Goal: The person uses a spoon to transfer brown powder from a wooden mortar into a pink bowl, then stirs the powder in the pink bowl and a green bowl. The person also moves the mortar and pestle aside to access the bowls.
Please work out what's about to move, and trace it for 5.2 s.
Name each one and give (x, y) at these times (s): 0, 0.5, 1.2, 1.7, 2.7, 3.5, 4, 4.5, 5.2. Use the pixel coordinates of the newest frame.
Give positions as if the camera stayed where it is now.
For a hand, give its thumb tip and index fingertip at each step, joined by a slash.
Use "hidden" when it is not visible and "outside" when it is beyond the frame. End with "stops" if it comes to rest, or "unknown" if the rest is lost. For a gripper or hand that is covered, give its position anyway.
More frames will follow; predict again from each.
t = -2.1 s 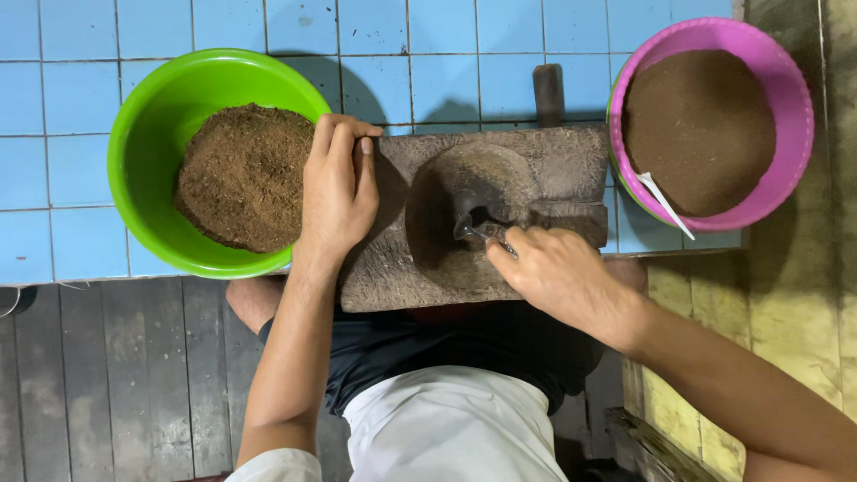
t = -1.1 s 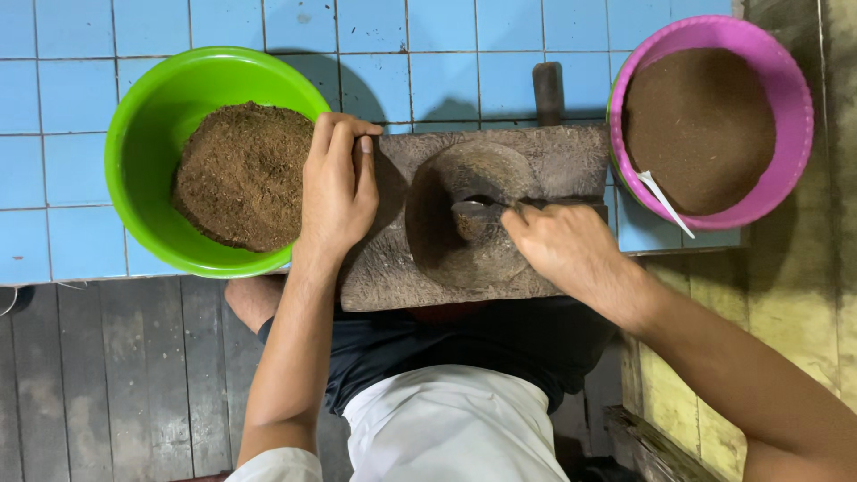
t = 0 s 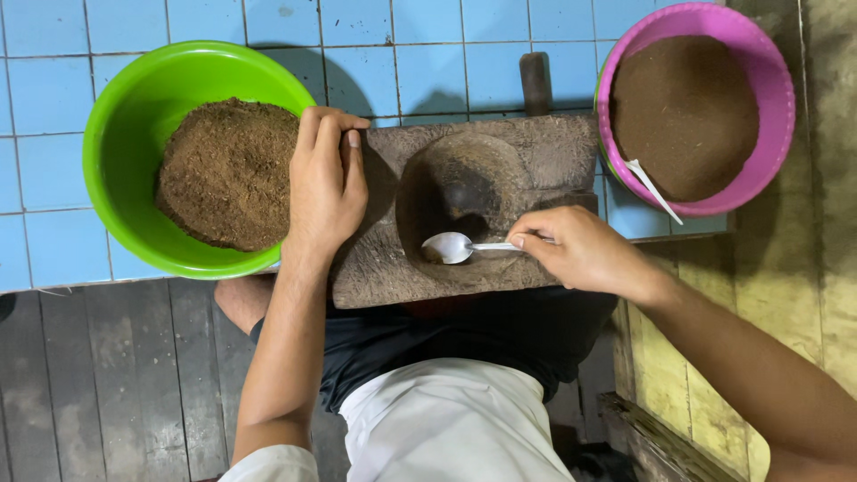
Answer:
wooden block mortar: (462, 210) (462, 202) (461, 174) (461, 174) (461, 174) (458, 178) (460, 204) (461, 211) (463, 211)
metal spoon: (490, 246) (503, 218) (521, 178) (620, 149) (800, 140) (518, 180) (456, 226) (471, 236) (469, 220)
left hand: (351, 130)/(363, 127) (350, 119)/(363, 118) (298, 66)/(344, 119) (463, 112)/(514, 77) (670, 33)/outside (338, 96)/(342, 99) (320, 129)/(338, 119) (321, 138)/(339, 126) (323, 138)/(337, 129)
right hand: (521, 235)/(510, 248) (547, 213)/(533, 220) (563, 170)/(554, 192) (684, 142)/(660, 168) (825, 174)/(825, 170) (563, 195)/(556, 194) (477, 256)/(469, 231) (501, 280)/(485, 250) (485, 257)/(477, 233)

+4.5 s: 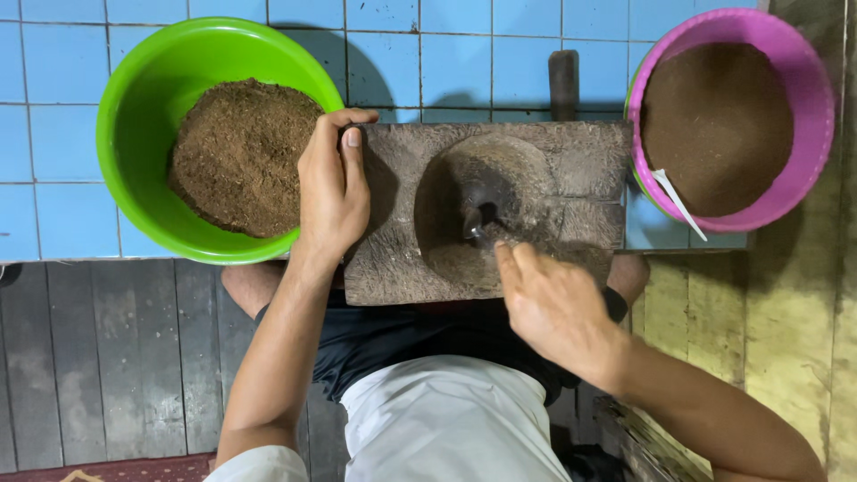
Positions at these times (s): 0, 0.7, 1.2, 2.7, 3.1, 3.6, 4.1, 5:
metal spoon: (491, 237) (491, 220) (483, 236) (522, 207) (519, 198) (524, 202) (522, 215) (511, 244)
right hand: (520, 284)/(505, 252) (504, 259)/(498, 234) (508, 275)/(494, 250) (553, 226)/(541, 234) (547, 216)/(533, 219) (557, 221)/(533, 213) (551, 231)/(544, 230) (542, 234)/(534, 246)

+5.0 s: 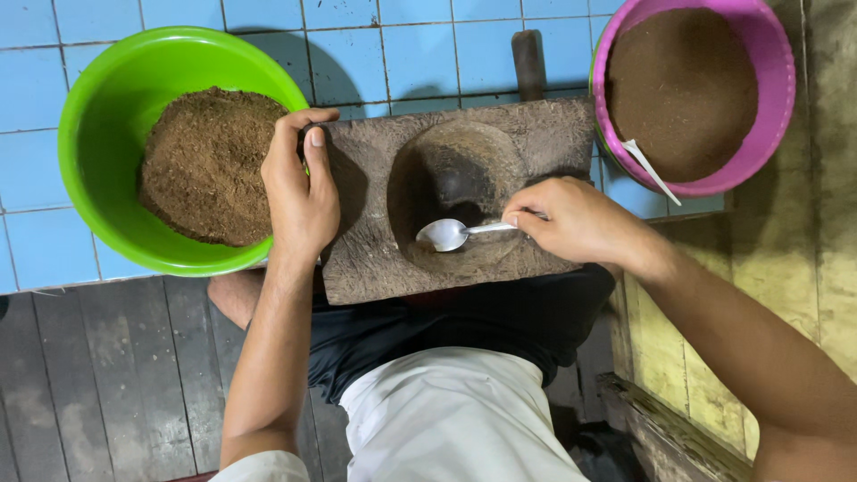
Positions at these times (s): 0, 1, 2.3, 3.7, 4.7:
wooden block mortar: (455, 199) (453, 157) (453, 157) (457, 201) (460, 207)
metal spoon: (482, 229) (525, 169) (786, 126) (482, 194) (450, 242)
left hand: (308, 129)/(326, 116) (310, 78)/(291, 42) (681, 81)/(716, 18) (301, 125)/(328, 124) (303, 136)/(328, 129)
right hand: (511, 216)/(505, 228) (567, 158)/(563, 181) (820, 162)/(809, 153) (510, 226)/(505, 229) (479, 284)/(480, 283)

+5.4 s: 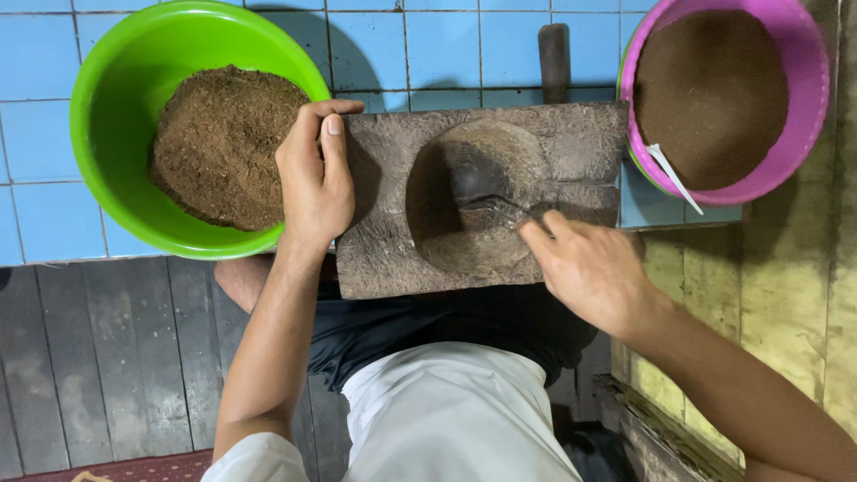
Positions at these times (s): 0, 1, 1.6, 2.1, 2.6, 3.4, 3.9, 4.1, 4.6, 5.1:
wooden block mortar: (478, 198) (478, 201) (480, 207) (481, 204) (479, 199) (481, 205) (482, 198) (482, 182) (480, 150) (480, 150)
metal spoon: (514, 208) (519, 204) (515, 228) (509, 243) (532, 203) (502, 240) (499, 244) (518, 212) (560, 179) (787, 135)
left hand: (327, 117)/(354, 114) (327, 117)/(354, 113) (329, 130)/(355, 118) (331, 123)/(355, 114) (329, 115)/(355, 107) (334, 127)/(356, 118) (334, 118)/(357, 109) (331, 89)/(355, 85) (340, 55)/(351, 33) (640, 6)/(671, 11)
right hand: (549, 248)/(538, 245) (550, 223)/(540, 222) (547, 225)/(534, 234) (548, 237)/(534, 242) (554, 218)/(550, 215) (536, 242)/(529, 248) (541, 235)/(523, 240) (568, 210)/(546, 213) (605, 178)/(579, 185) (820, 164)/(790, 160)

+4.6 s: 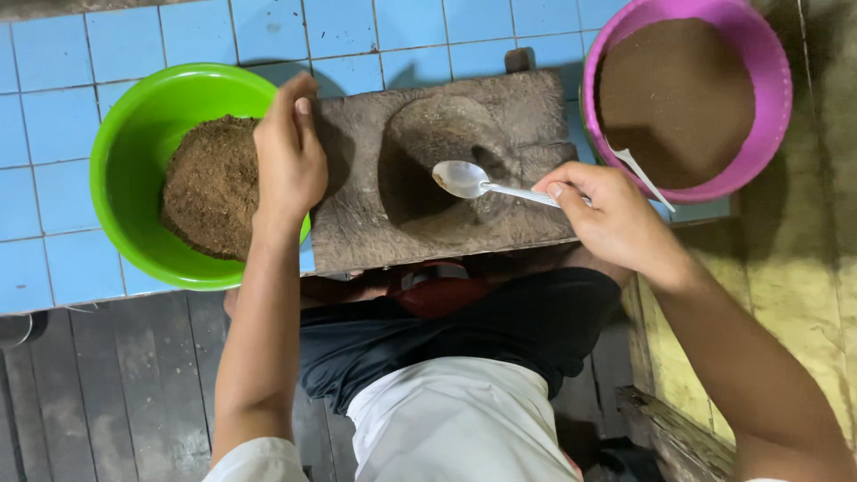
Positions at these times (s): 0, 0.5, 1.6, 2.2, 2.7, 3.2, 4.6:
metal spoon: (506, 190) (670, 135) (758, 140) (745, 160) (720, 161) stops
white plastic spoon: (644, 178) (644, 178) (644, 178) (644, 178) (644, 178) (681, 156) (717, 145)
left hand: (300, 100)/(311, 81) (557, 32)/(591, 32) (670, 86)/(683, 68) (663, 120)/(673, 114) (656, 116)/(662, 109) (649, 112)/(657, 103) (620, 106)/(639, 85)
right hand: (557, 185)/(536, 194) (754, 154)/(726, 153) (790, 164)/(783, 161) (742, 184)/(776, 174) (644, 228)/(666, 196) (727, 169)/(717, 164) (763, 162)/(751, 156)

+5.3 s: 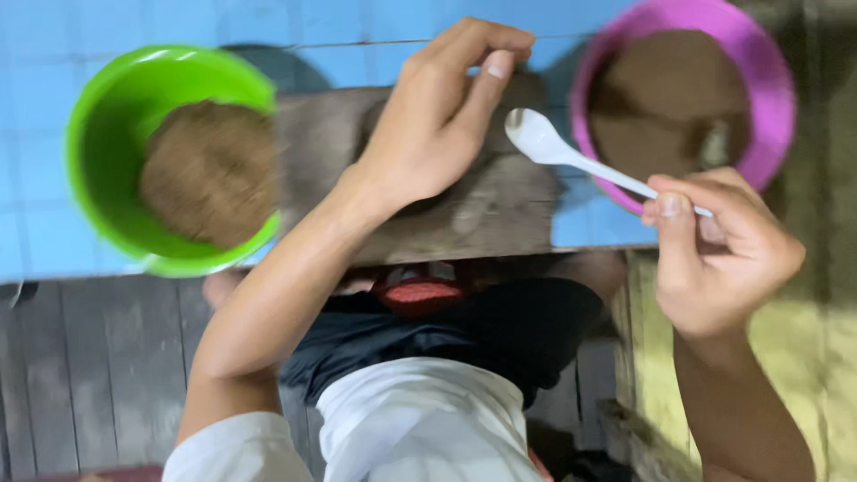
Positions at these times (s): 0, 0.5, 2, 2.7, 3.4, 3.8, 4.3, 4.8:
wooden block mortar: (418, 174) (418, 174) (420, 164) (415, 115) (393, 11) stops
white plastic spoon: (596, 167) (190, 224) (209, 198) stops
dark rod pestle: (590, 97) (590, 97) (590, 97) (590, 97) (590, 97) (590, 97) (525, 144) (533, 146)
left hand: (505, 53)/(530, 47) (44, 192)/(81, 178) (343, 257)/(284, 181) (348, 215)/(278, 141) (331, 112)/(249, 18) (331, 112)/(245, 23) (332, 115)/(241, 17) (340, 115)/(240, 17)
right hand: (671, 186)/(658, 183) (185, 239)/(189, 234) (502, 249)/(528, 204) (491, 205)/(523, 161) (467, 109)/(505, 46) (491, 152)/(558, 97) (510, 193)/(533, 174) (528, 185)/(522, 193)

